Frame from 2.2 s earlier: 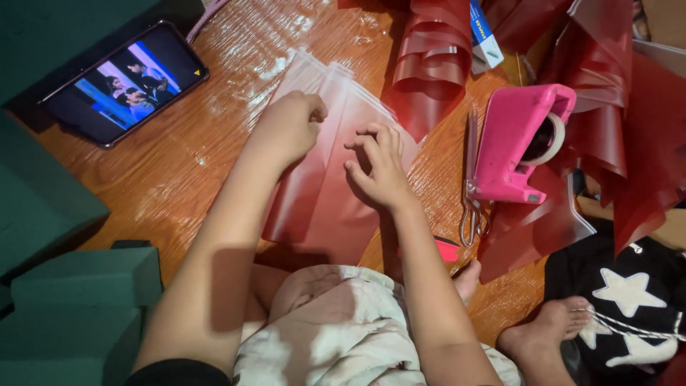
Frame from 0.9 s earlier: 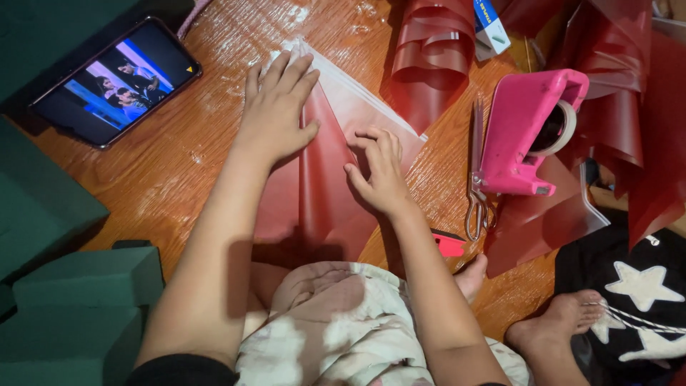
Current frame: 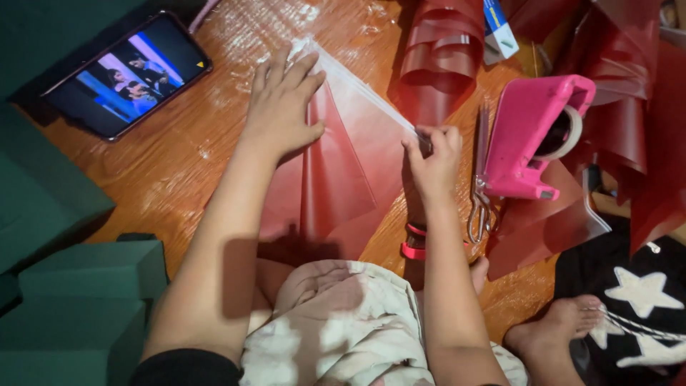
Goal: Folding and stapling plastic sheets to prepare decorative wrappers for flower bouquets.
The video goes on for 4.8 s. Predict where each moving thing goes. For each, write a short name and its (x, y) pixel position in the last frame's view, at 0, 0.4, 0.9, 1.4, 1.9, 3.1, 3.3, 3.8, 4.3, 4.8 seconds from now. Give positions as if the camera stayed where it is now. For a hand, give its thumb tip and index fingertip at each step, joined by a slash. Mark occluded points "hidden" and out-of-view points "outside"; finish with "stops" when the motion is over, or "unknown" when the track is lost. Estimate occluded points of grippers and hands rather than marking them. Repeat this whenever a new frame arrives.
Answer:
translucent red plastic wrapping sheet: (330, 172) (329, 170) (328, 173) (321, 177) (319, 179) (322, 174) (323, 176) (334, 166) (352, 181) (353, 185)
left hand: (317, 126)/(319, 74) (318, 126)/(319, 74) (316, 129)/(318, 76) (312, 128)/(311, 61) (318, 114)/(314, 72) (318, 139)/(315, 90) (318, 140)/(316, 91) (360, 92)/(362, 74) (393, 128)/(401, 110) (393, 131)/(404, 107)
right hand: (405, 140)/(418, 131) (405, 142)/(415, 141) (408, 145)/(410, 141) (345, 194)/(352, 167) (331, 201)/(323, 177) (334, 156)/(356, 145) (336, 159)/(351, 158) (347, 158)/(351, 158) (426, 72)/(414, 70) (428, 68)/(417, 67)

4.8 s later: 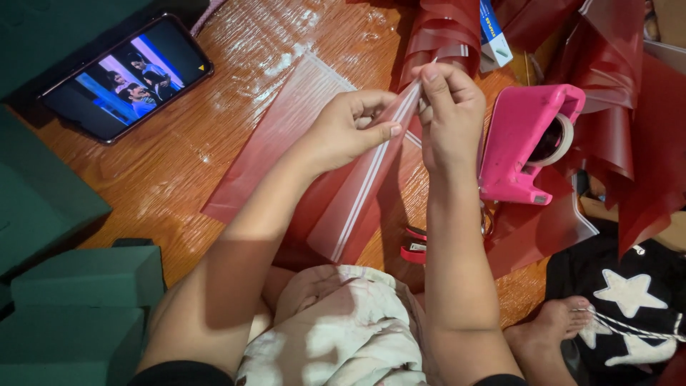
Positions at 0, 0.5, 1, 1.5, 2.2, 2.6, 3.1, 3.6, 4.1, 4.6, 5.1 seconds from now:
translucent red plastic wrapping sheet: (354, 188) (351, 189) (351, 192) (350, 194) (350, 195) (348, 195) (344, 191) (338, 199) (273, 219) (265, 218) (252, 207)
small red stapler: (415, 248) (415, 248) (415, 248) (415, 248) (415, 248) (415, 248) (415, 248) (452, 223) (447, 218) (417, 217) (405, 230)
left hand: (394, 134)/(406, 110) (393, 128)/(400, 99) (392, 124)/(395, 99) (390, 131)/(392, 123) (392, 139)/(391, 133) (390, 134)/(394, 125) (380, 124)/(384, 116) (385, 142)/(377, 75) (400, 221)/(405, 177) (399, 229)/(408, 186) (373, 212)/(381, 197)
right hand: (431, 71)/(420, 70) (408, 74)/(413, 74) (401, 101)/(402, 94) (405, 105)/(402, 107) (403, 102)/(399, 92) (397, 101)/(398, 90) (422, 142)/(430, 120) (461, 242)/(450, 202) (452, 200)/(428, 199) (424, 202)/(425, 212) (425, 218)/(401, 215)

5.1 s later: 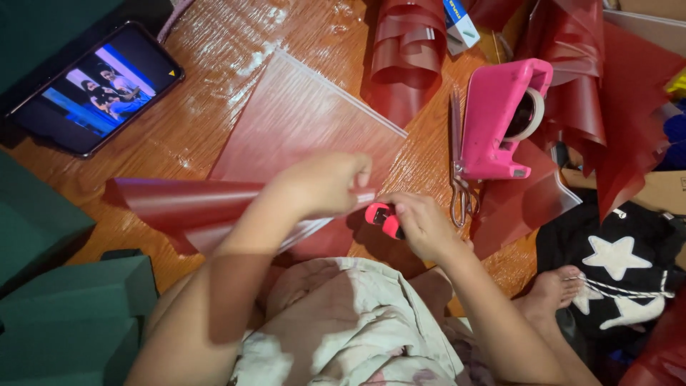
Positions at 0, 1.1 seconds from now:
translucent red plastic wrapping sheet: (234, 212) (412, 119)
small red stapler: (384, 219) (400, 243)
left hand: (351, 204)/(358, 189) (335, 78)/(330, 67)
right hand: (403, 205)/(380, 205) (449, 102)/(451, 93)

